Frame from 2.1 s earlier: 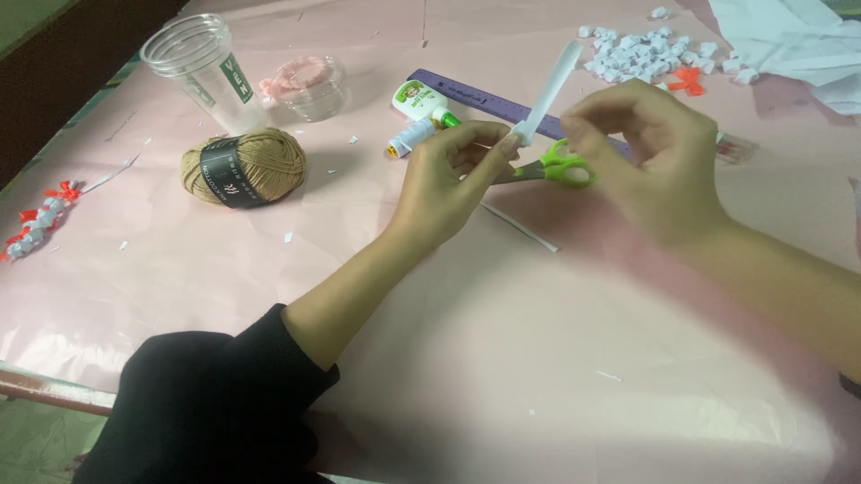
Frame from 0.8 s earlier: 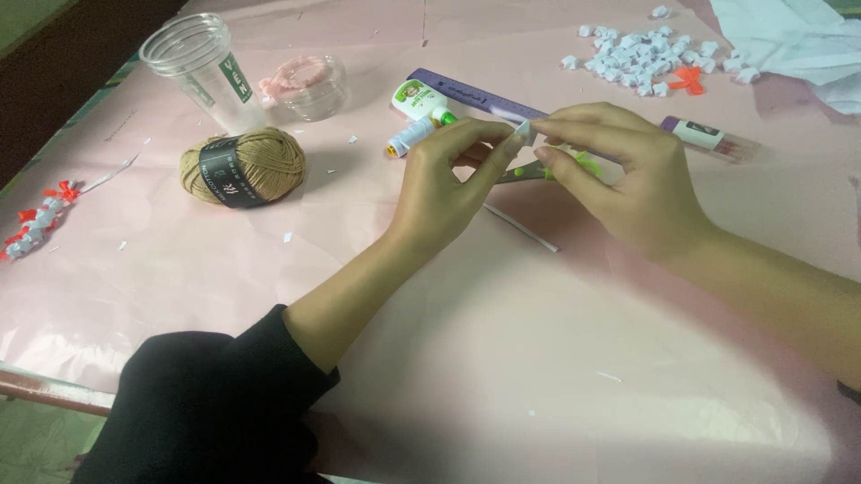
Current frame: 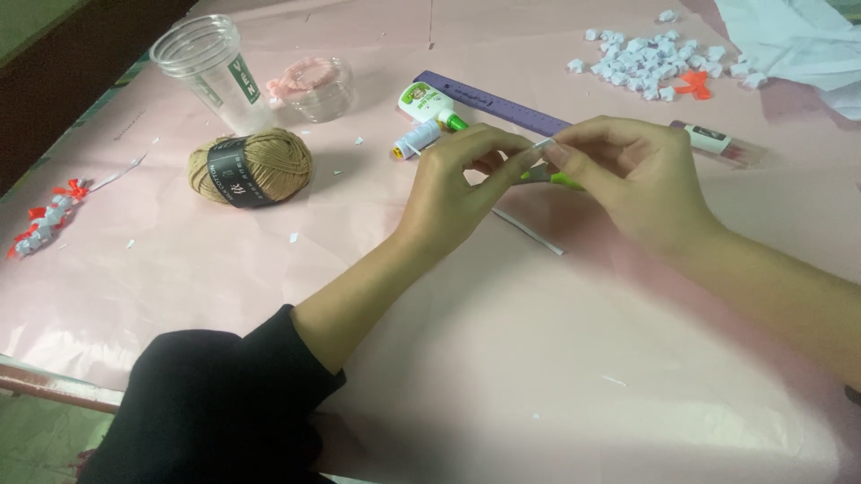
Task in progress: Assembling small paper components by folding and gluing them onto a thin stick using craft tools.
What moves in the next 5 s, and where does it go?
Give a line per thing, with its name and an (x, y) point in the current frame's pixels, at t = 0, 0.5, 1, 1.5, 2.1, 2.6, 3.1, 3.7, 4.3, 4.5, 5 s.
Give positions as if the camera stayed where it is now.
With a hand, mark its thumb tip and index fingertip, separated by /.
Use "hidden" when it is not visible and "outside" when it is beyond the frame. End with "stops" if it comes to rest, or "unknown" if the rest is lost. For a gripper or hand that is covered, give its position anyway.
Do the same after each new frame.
white folded paper strip: (542, 144) (543, 139) (543, 151) (541, 148) (546, 143) (546, 145) (537, 150) (526, 167) (531, 170) stops
left hand: (533, 155)/(537, 161) (496, 122)/(522, 129) (547, 159)/(546, 149) (537, 158)/(539, 153) (541, 157)/(546, 132) (540, 163)/(547, 136) (505, 133)/(508, 107) (509, 138)/(528, 130) (509, 141)/(530, 147) (511, 149)/(527, 147) (499, 130)/(501, 146)
right hand: (552, 154)/(548, 149) (570, 134)/(556, 135) (549, 151)/(544, 146) (546, 153)/(541, 141) (548, 150)/(548, 118) (547, 150)/(545, 133) (553, 152)/(550, 138) (542, 174)/(530, 146) (547, 180)/(530, 145) (543, 184)/(527, 147) (541, 184)/(524, 137)

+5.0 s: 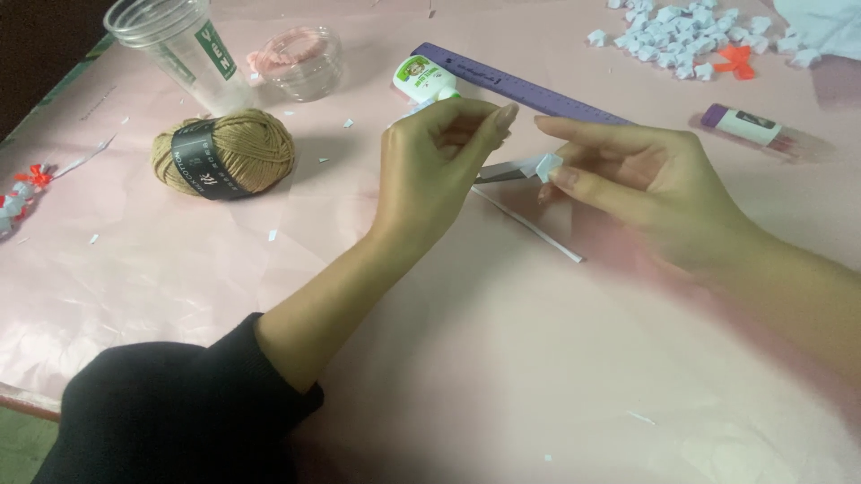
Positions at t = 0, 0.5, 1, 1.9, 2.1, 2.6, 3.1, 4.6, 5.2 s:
white folded paper strip: (541, 167) (558, 144) (560, 142) (549, 151) (552, 148) stops
left hand: (510, 113)/(511, 132) (551, 153)/(564, 158) (547, 159)/(565, 157) (535, 138)/(562, 159) (535, 156)/(563, 158) (549, 152)/(556, 164) (551, 150)/(553, 167) (540, 144)/(552, 155) (540, 143)/(550, 157)
right hand: (558, 178)/(538, 122) (570, 152)/(559, 109) (566, 151)/(558, 123) (569, 149)/(560, 136) (573, 149)/(562, 134) (570, 158)/(556, 139) (565, 161)/(558, 144) (565, 153)/(562, 160) (566, 149)/(564, 157)

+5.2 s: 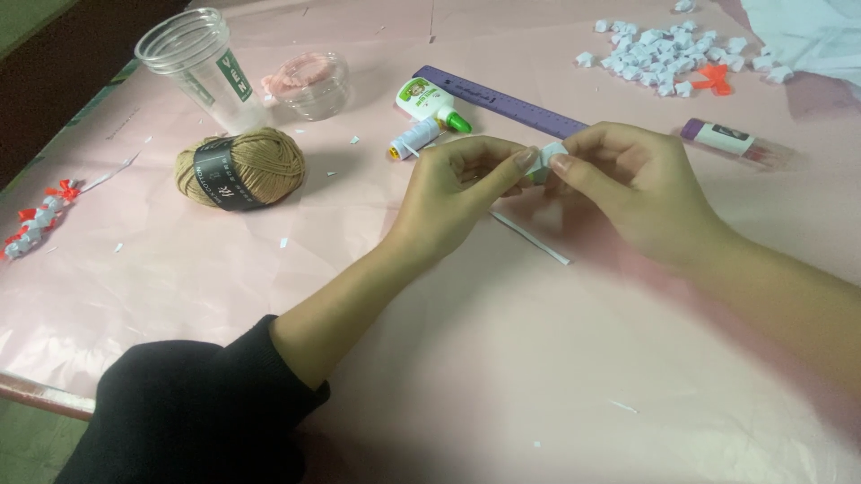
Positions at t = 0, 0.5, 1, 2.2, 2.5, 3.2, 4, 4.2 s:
left hand: (528, 156)/(539, 168) (489, 151)/(542, 164) (533, 161)/(544, 166) (526, 148)/(543, 144) (525, 151)/(542, 150) (527, 152)/(544, 158) (522, 147)/(533, 152) (524, 147)/(535, 155)

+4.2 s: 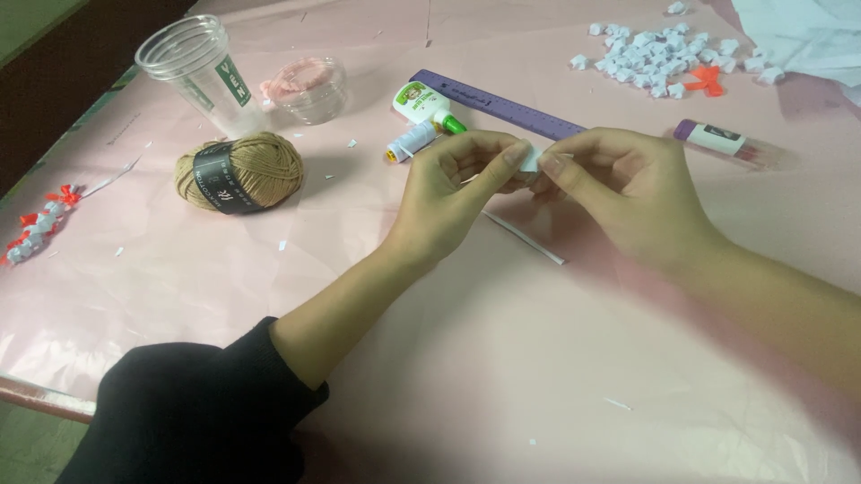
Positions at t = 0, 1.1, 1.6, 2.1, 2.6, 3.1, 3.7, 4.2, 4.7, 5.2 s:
left hand: (518, 150)/(530, 158) (522, 157)/(541, 167) (525, 164)/(551, 167) (513, 156)/(531, 155) (522, 155)/(544, 150) (536, 172)/(550, 148) (531, 165)/(554, 159) (523, 161)/(528, 144) (537, 175)/(561, 172) (523, 164)/(550, 158)
right hand: (546, 161)/(537, 169) (538, 178)/(534, 174) (531, 177)/(538, 176) (529, 188)/(541, 172) (543, 164)/(545, 157) (548, 162)/(553, 165) (549, 159)/(545, 163) (549, 158)/(546, 166) (547, 163)/(546, 163) (543, 163)/(539, 155)

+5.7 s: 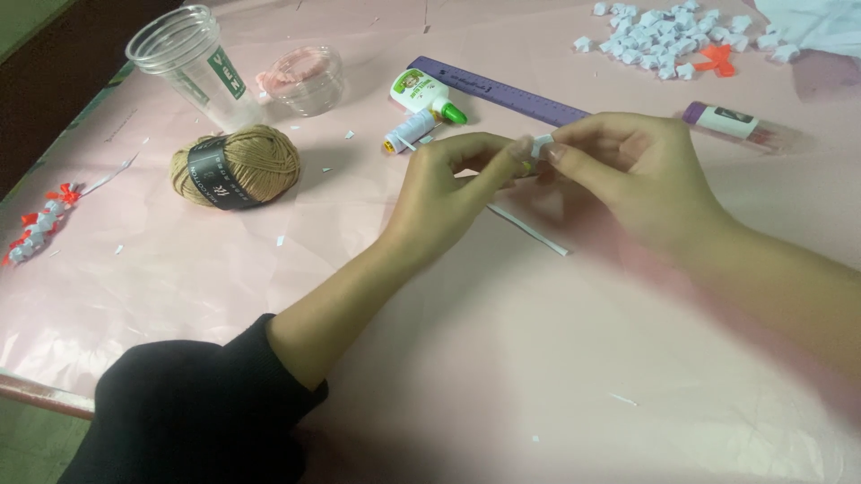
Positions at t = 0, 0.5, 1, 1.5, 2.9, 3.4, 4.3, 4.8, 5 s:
white folded paper strip: (541, 145) (535, 155) (536, 151) (538, 145) (528, 172) (529, 169) (539, 141) (464, 75) (427, 52)
left hand: (526, 143)/(543, 164) (528, 151)/(527, 175) (526, 148)/(528, 167) (528, 154)/(529, 156) (529, 150)/(528, 159) (528, 148)/(521, 161) (536, 151)/(533, 144) (453, 81)/(460, 84) (422, 60)/(424, 56)
right hand: (551, 152)/(544, 151) (542, 160)/(538, 162) (543, 158)/(544, 155) (544, 158)/(540, 162) (533, 179)/(527, 176) (529, 180)/(522, 177) (535, 158)/(526, 162) (559, 158)/(550, 155) (542, 182)/(531, 172)

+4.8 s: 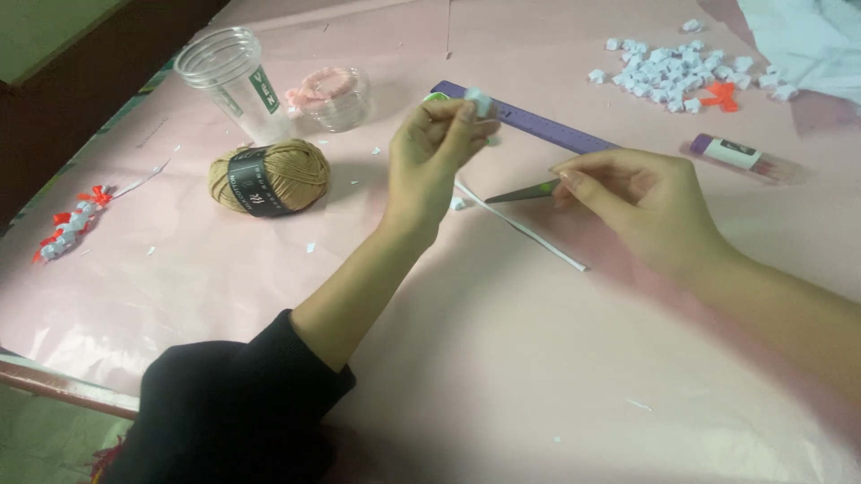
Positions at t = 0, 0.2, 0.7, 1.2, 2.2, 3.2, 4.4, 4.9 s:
white folded paper strip: (478, 102) (444, 80) (452, 72) (465, 75) (528, 163) (523, 204) (492, 247) (489, 252)
white glue bottle with green cap: (435, 100) (435, 100) (479, 134) (551, 108) (621, 216) (600, 212) (614, 223) (552, 203)
left hand: (468, 108)/(473, 110) (439, 88)/(441, 84) (442, 79)/(447, 74) (456, 78)/(464, 70) (517, 160)/(525, 150) (518, 204)/(531, 192) (478, 234)/(509, 223) (546, 225)/(559, 164)
right hand: (566, 182)/(557, 179) (549, 203)/(537, 193) (499, 150)/(524, 156) (577, 67)/(586, 74) (615, 167)/(609, 211) (612, 202)/(595, 211) (627, 173)/(600, 196) (592, 158)/(575, 156)

